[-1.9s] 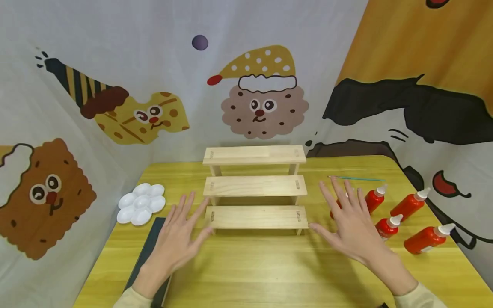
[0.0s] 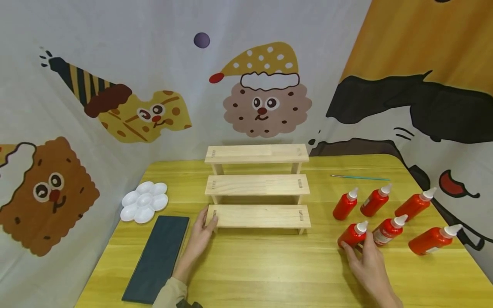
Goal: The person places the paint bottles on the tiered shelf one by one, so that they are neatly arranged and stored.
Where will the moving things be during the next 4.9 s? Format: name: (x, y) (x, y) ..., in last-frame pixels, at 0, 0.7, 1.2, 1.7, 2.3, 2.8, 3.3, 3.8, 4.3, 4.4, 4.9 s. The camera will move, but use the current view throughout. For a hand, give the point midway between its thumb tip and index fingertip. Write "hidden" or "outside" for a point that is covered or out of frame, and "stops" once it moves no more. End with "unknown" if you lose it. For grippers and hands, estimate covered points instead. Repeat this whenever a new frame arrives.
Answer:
red paint bottle with white cap: (354, 234) (340, 213) (310, 184) (267, 155) (228, 136) (224, 136) stops
right hand: (351, 239) (338, 216) (305, 189) (263, 160) (227, 139) (225, 140) (237, 137) (279, 137) (344, 154) (351, 161) (356, 190)

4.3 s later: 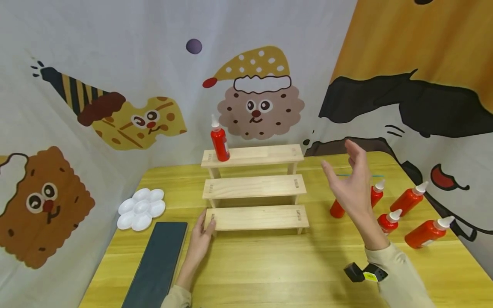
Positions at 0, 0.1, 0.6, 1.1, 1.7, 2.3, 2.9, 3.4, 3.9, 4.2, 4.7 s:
red paint bottle with white cap: (338, 207) (338, 207) (338, 207) (341, 202) (341, 193) (333, 168) (299, 137) (267, 132) (254, 137) stops
right hand: (337, 153) (344, 159) (350, 188) (343, 205) (341, 197) (331, 168) (297, 139) (266, 136) (254, 140) (256, 141) (277, 137)

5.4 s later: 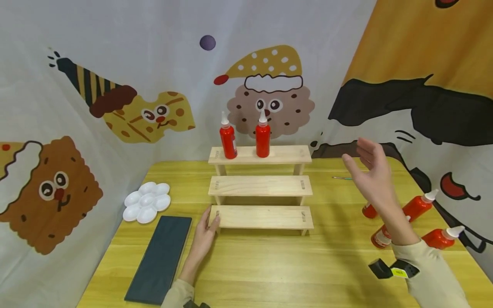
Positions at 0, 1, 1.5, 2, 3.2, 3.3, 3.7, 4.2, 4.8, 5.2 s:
red paint bottle with white cap: (383, 237) (383, 237) (383, 237) (393, 231) (371, 193) (366, 186) (342, 158) (313, 140) (299, 136) (296, 135)
right hand: (355, 147) (417, 207) (403, 225) (388, 235) (363, 195) (358, 188) (334, 161) (309, 145) (297, 139) (294, 139)

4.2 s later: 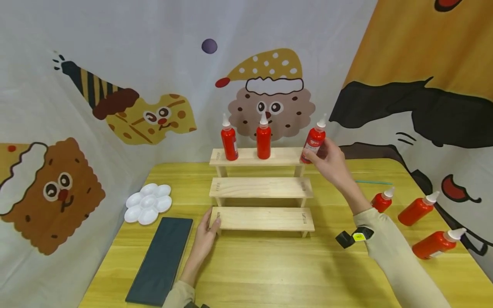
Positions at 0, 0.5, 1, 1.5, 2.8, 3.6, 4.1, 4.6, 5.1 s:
red paint bottle with white cap: (313, 142) (300, 138) stops
red paint bottle with white cap: (381, 201) (381, 201) (381, 201) (381, 201) (381, 201) (382, 202) (381, 203) (376, 199) (359, 189)
right hand: (310, 147) (297, 141) (295, 141) (306, 140) (396, 174) (381, 204) (379, 207) (374, 203) (354, 191)

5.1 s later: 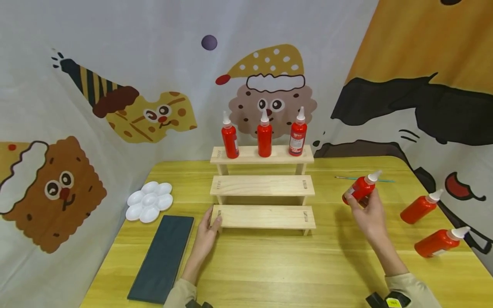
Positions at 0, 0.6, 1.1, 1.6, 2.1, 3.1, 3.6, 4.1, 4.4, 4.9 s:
red paint bottle with white cap: (360, 188) (327, 175) (285, 170) (254, 167) (235, 168) (230, 171) stops
right hand: (355, 189) (318, 179) (280, 176) (250, 172) (233, 174) (250, 174) (280, 176) (330, 179) (370, 184) (440, 205)

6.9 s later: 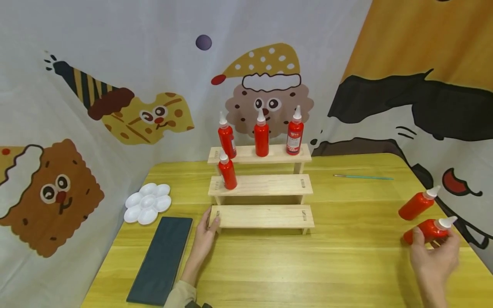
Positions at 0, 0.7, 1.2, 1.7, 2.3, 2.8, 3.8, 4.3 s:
red paint bottle with white cap: (428, 231) (367, 195) (316, 181) (273, 173) (262, 170) stops
right hand: (436, 227) (368, 193) (314, 179) (272, 171) (259, 167) (265, 166) (374, 155) (444, 167)

